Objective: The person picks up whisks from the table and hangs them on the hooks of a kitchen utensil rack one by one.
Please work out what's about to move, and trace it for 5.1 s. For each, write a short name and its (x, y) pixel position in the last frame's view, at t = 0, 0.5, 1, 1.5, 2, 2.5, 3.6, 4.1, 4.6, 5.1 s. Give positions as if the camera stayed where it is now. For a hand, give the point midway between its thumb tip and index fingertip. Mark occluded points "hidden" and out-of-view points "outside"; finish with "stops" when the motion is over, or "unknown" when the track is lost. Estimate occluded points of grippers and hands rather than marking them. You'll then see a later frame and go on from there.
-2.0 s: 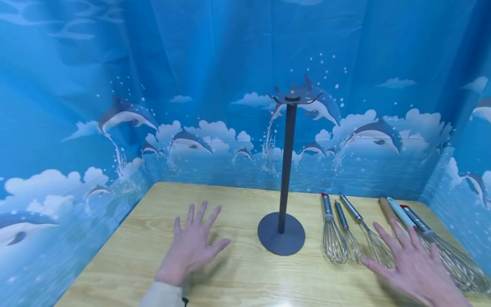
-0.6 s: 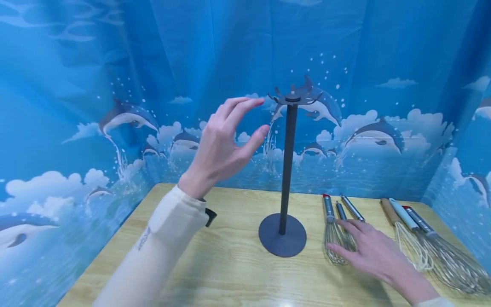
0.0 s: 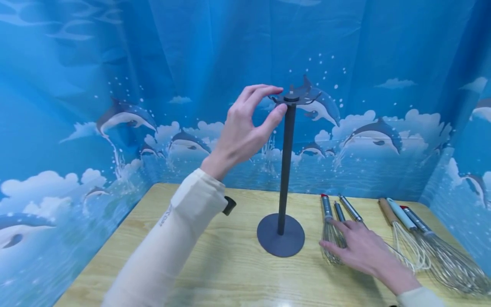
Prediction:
steel whisk with red cap: (329, 223) (328, 222) (318, 220) (320, 218) (325, 209) (336, 186) (348, 159) (336, 162) (330, 162) (319, 163)
right hand: (323, 231) (321, 239) (317, 238) (321, 229) (333, 218) (348, 204) (364, 184) (354, 186) (345, 189) (327, 189)

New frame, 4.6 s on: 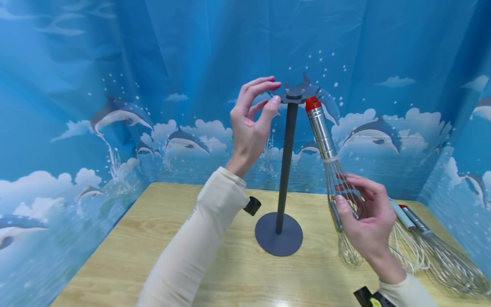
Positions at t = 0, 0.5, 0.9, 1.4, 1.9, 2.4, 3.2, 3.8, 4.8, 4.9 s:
steel whisk with red cap: (331, 163) (322, 163) (315, 161) (310, 160) (297, 155) stops
small steel whisk: (340, 231) (340, 231) (340, 231) (340, 231) (340, 231) (340, 231) (340, 231) (337, 225) (338, 218) (339, 214)
left hand: (278, 91) (290, 101) (291, 100) (291, 100) (291, 100) (291, 100) (290, 99) (286, 98) stops
right hand: (345, 189) (327, 189) (318, 189) (321, 193) (332, 198) (332, 207) (336, 222) (336, 237) (341, 225) (343, 221)

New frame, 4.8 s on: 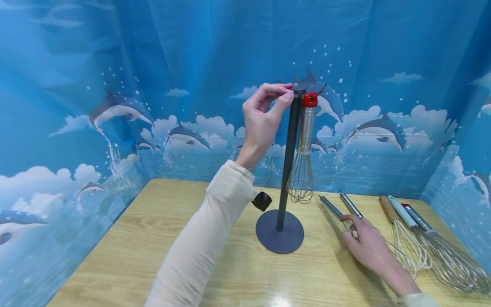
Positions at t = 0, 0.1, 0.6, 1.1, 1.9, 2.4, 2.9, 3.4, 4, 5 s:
small steel whisk: (345, 221) (347, 217) (357, 190) (369, 177) (372, 160) (363, 155) (353, 156) (341, 160) (323, 157) (308, 157)
left hand: (289, 95) (289, 95) (289, 95) (289, 94) (287, 90) (287, 89) (287, 89) (286, 89) (286, 90) (278, 86)
right hand: (343, 223) (345, 220) (359, 195) (372, 183) (378, 167) (367, 162) (355, 166) (338, 170) (326, 175) (329, 188)

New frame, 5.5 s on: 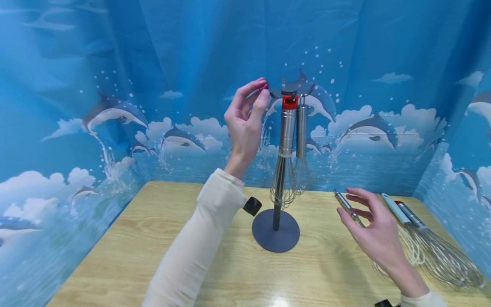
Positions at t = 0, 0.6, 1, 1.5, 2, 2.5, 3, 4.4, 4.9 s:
steel whisk with thin neck: (357, 220) (357, 220) (357, 220) (357, 220) (357, 227) (355, 227) (350, 229) (347, 228) (351, 218)
left hand: (264, 88) (278, 92) (283, 96) (283, 97) (282, 96) (282, 94) (281, 90) (275, 83) (267, 83)
right hand: (343, 199) (353, 209) (358, 221) (357, 236) (356, 240) (356, 242) (353, 242) (353, 236) (353, 224)

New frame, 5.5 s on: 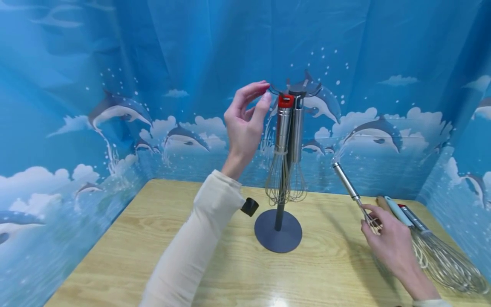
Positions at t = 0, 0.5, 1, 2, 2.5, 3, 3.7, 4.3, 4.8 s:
steel whisk with thin neck: (363, 208) (366, 200) (366, 196) (365, 190) (359, 178) (350, 163) (336, 160) (302, 161) (302, 161)
left hand: (267, 91) (279, 93) (284, 95) (291, 94) stops
right hand: (363, 214) (367, 206) (368, 201) (362, 188) (357, 176) (351, 161) (339, 159) (334, 169) (353, 186)

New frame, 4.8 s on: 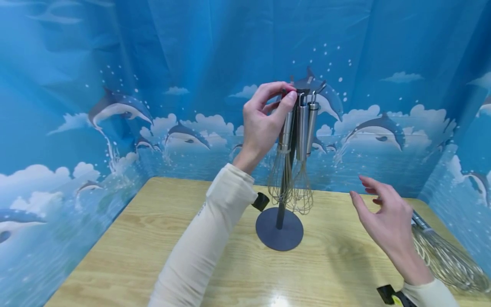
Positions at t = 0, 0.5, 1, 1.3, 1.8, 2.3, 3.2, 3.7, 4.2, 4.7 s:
wooden-handled whisk: (397, 225) (397, 225) (397, 225) (397, 225) (397, 225) (392, 225) stops
left hand: (293, 92) (292, 91) (289, 88) (288, 87) (287, 87) (286, 84) (288, 88) (293, 91) (296, 93) (296, 94)
right hand: (355, 185) (372, 206) (389, 225) (393, 231) (393, 241) (393, 234) (385, 231) (382, 233) (387, 235) (387, 229)

